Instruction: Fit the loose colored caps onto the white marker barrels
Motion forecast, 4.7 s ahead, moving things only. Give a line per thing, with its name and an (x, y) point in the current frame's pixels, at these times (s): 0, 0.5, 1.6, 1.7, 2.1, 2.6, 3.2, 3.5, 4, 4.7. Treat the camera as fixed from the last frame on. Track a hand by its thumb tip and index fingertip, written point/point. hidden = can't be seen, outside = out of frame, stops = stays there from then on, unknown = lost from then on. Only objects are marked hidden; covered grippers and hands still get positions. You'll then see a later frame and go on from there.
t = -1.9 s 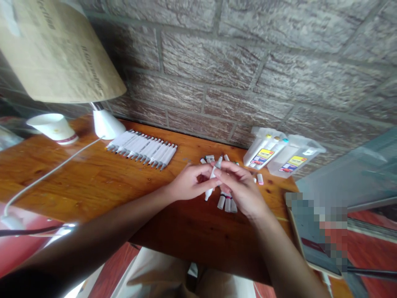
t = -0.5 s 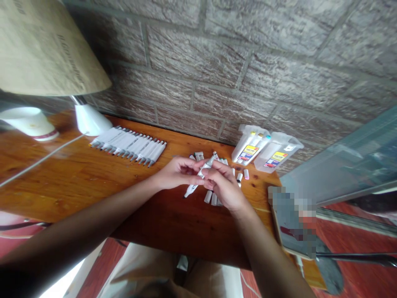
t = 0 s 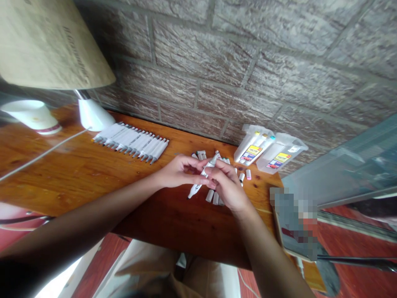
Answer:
white uncapped dual-tip marker: (203, 175) (202, 177) (207, 178) (207, 176) (205, 176) (204, 180) (206, 183) (207, 183) (208, 184) (206, 180)
left hand: (209, 185)/(211, 178) (209, 182)/(211, 180) (206, 186)/(209, 180) (207, 184)/(208, 178) (207, 183)/(206, 187) (203, 196)/(204, 186) (206, 205)/(202, 194) (206, 206)/(201, 197) (207, 200)/(201, 200) (212, 191)/(212, 197)
right hand: (204, 168)/(198, 168) (199, 167)/(198, 169) (203, 170)/(198, 168) (204, 169)/(198, 167) (203, 169)/(196, 166) (199, 173)/(195, 172) (195, 175)/(198, 187) (196, 175)/(201, 190) (197, 174)/(203, 189) (205, 163)/(202, 176)

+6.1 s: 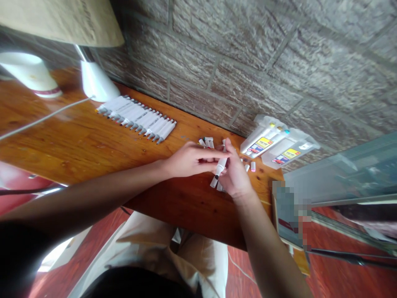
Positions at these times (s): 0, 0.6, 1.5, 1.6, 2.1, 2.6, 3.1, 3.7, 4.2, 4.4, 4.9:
white uncapped dual-tip marker: (221, 164) (227, 169) (226, 151) (220, 138) (223, 135) (206, 139) (217, 170) (217, 170) stops
left hand: (219, 168)/(228, 159) (220, 173)/(232, 165) (222, 161)/(231, 147) (219, 143)/(225, 142) (214, 127)/(204, 141) (211, 123)/(212, 136) (226, 168)/(222, 167) (224, 173)/(228, 173) (219, 180)/(223, 171) (222, 170)/(224, 171) (220, 174)/(223, 170)
right hand: (226, 135)/(219, 155) (230, 140)/(227, 157) (246, 136)/(230, 151) (242, 138)/(227, 149) (231, 143)/(225, 130) (224, 143)/(215, 145) (219, 156)/(218, 150) (225, 152)/(221, 149) (218, 157)/(215, 154) (222, 153)/(216, 150) (220, 158)/(216, 152)

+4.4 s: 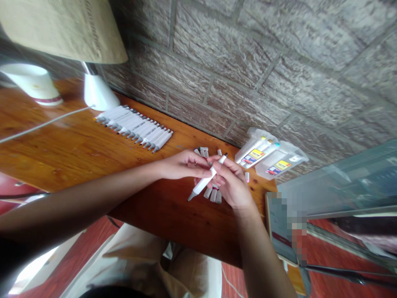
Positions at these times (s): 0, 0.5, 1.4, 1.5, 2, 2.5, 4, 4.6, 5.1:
left hand: (213, 181)/(216, 182) (212, 185)/(215, 180) (204, 197)/(212, 186) (204, 197)/(211, 187) (205, 194)/(209, 192) (207, 190)/(210, 193) (209, 190)/(211, 196) (213, 185)/(213, 190) (215, 175)/(213, 176)
right hand: (214, 164)/(208, 161) (212, 169)/(208, 163) (206, 180)/(205, 170) (206, 180)/(206, 172) (203, 183)/(205, 176) (201, 178)/(204, 176) (201, 177)/(206, 175) (205, 169)/(204, 165) (209, 160)/(207, 160)

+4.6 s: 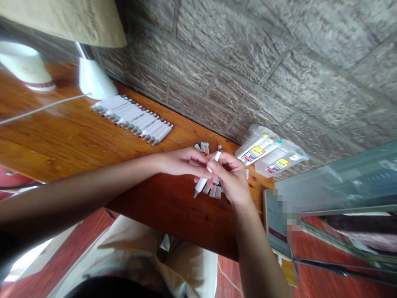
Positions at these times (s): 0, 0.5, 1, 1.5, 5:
white uncapped dual-tip marker: (208, 172) (207, 164) (211, 163) (216, 159) (222, 161)
left hand: (216, 180)/(215, 185) (217, 170)/(215, 171) (219, 167)/(217, 171) (212, 154)/(213, 148) (211, 171)/(227, 172)
right hand: (208, 163)/(207, 159) (211, 155)/(209, 154) (220, 149)/(211, 151) (225, 146)/(219, 152) (227, 146)/(214, 147)

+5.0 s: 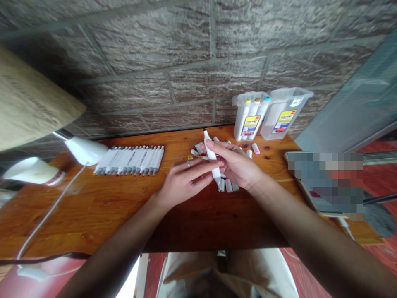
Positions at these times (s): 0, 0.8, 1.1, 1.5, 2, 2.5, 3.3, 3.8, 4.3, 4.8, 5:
left hand: (210, 171)/(223, 165) (208, 171)/(222, 163) (209, 170)/(221, 164) (209, 171)/(221, 164) (210, 172)/(221, 165) (212, 173)/(221, 167) stops
right hand: (206, 142)/(199, 148) (206, 140)/(203, 149) (207, 140)/(204, 149) (206, 141)/(204, 151) (205, 142)/(204, 152) (204, 145)/(201, 150) (202, 150)/(199, 151) (202, 150)/(200, 152) (203, 147)/(203, 152) stops

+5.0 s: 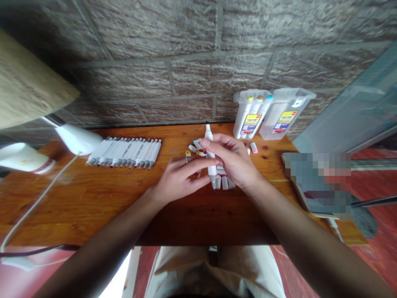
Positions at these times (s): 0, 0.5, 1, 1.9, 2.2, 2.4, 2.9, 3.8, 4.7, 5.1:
white uncapped dual-tip marker: (211, 154) (211, 155) (210, 156) (232, 144) (232, 144) (228, 149) (224, 150) (225, 152) (213, 158) (211, 158)
left hand: (211, 173)/(217, 166) (211, 172)/(219, 165) (211, 173)/(217, 166) (216, 223)/(211, 143) (208, 221)/(185, 134) (211, 228)/(191, 145) (164, 176)/(191, 117) (143, 137)/(203, 179) (211, 169)/(215, 154) (212, 172)/(215, 162)
right hand: (203, 142)/(205, 149) (203, 142)/(204, 148) (202, 144)/(204, 149) (225, 119)/(217, 129) (225, 118)/(218, 129) (218, 124)/(214, 133) (217, 129)/(210, 137) (216, 132)/(210, 138) (205, 138)/(203, 147) (205, 138)/(207, 153)

